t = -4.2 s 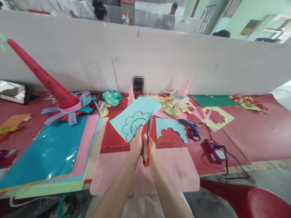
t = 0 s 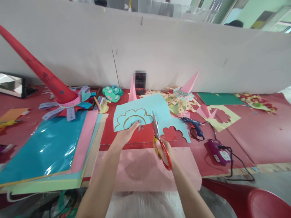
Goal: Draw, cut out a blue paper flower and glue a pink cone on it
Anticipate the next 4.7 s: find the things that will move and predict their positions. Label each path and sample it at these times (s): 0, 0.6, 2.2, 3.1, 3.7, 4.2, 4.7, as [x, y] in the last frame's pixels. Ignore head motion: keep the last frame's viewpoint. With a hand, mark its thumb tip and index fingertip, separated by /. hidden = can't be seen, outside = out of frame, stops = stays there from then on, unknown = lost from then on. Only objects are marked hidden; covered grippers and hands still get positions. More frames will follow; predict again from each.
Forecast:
light blue paper with flower drawing: [142, 111] [143, 111] [145, 115] [146, 118] [146, 118] [146, 120] [145, 121]
scissors with red and yellow handles: [159, 140] [157, 142] hidden [160, 145] stops
left hand: [139, 120]/[137, 131] [138, 116]/[136, 121] [139, 118]/[138, 118] [140, 119]/[140, 118] stops
right hand: [156, 140]/[158, 148] [154, 143]/[152, 147] unknown

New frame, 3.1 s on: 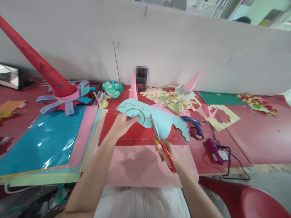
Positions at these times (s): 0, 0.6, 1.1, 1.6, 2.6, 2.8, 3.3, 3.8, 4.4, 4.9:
light blue paper with flower drawing: [146, 114] [146, 115] [146, 117] [145, 118] [145, 118] [147, 112] [142, 112] [138, 114] stops
left hand: [140, 116]/[140, 115] [140, 117]/[141, 117] [141, 117]/[142, 117] [141, 116]/[141, 117] [140, 118]/[140, 117] [140, 117]/[141, 117] [145, 125]/[146, 128] [143, 128]/[143, 125] [143, 130]/[141, 125] [144, 129]/[142, 123]
right hand: [155, 143]/[160, 151] [155, 147]/[161, 151] [155, 147]/[159, 151] [156, 148]/[161, 153] [155, 149]/[160, 153] [154, 145]/[159, 152] [160, 144]/[153, 148] [158, 144]/[152, 148] [156, 143]/[152, 149] [155, 141]/[151, 147]

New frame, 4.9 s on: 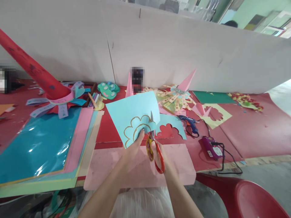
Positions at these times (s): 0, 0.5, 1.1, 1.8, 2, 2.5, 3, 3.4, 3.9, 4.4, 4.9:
light blue paper with flower drawing: [134, 115] [135, 115] [138, 111] [140, 112] [141, 112] [140, 112] [138, 111] [137, 108] [132, 91] [143, 97] [150, 107]
scissors with red and yellow handles: [153, 141] [153, 141] [154, 141] [155, 141] [155, 141] [155, 141] [154, 140] [153, 141] [151, 151] [157, 142] [156, 140]
left hand: [142, 130]/[140, 124] [140, 128]/[139, 124] [138, 124]/[136, 120] [139, 126]/[139, 122] [139, 126]/[139, 124] [139, 126]/[139, 126] [137, 124]/[139, 127] [135, 122]/[135, 129] [125, 104]/[122, 113] [131, 106]/[127, 114] [138, 115]/[129, 124]
right hand: [153, 141]/[149, 148] [152, 141]/[151, 148] [151, 142]/[153, 149] [153, 141]/[152, 148] [152, 141]/[151, 148] [154, 142]/[153, 149] [152, 140]/[153, 148] [153, 141]/[148, 149] [156, 150]/[152, 164] [160, 141]/[156, 153] [159, 139]/[152, 148]

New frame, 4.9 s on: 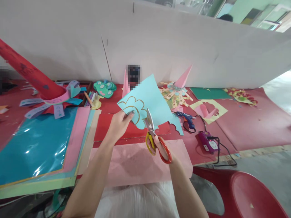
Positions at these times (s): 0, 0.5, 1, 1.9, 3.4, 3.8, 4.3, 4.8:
scissors with red and yellow handles: [154, 136] [151, 134] [152, 132] [151, 134] [147, 135] [150, 133] [150, 135] [150, 136]
left hand: [135, 112]/[126, 122] [133, 114]/[129, 123] [136, 114]/[133, 123] [132, 113]/[129, 120] [132, 111]/[132, 115] [134, 113]/[135, 114] [133, 113]/[133, 118] [132, 114]/[130, 119]
right hand: [156, 135]/[150, 145] [150, 133]/[147, 141] [149, 131]/[149, 140] [148, 134]/[149, 142] [152, 134]/[141, 144] [151, 134]/[143, 140] [148, 136]/[146, 141] [146, 138]/[148, 144]

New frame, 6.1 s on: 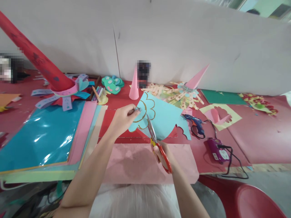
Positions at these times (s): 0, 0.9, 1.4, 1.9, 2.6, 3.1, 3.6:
light blue paper with flower drawing: [156, 115] [155, 116] [154, 115] [148, 109] [148, 110] [148, 112] [146, 106]
left hand: [139, 111]/[132, 117] [140, 111]/[133, 116] [139, 112]/[133, 118] [143, 119]/[142, 119] [147, 122]/[144, 121] [148, 125]/[146, 127] [145, 118]/[144, 120]

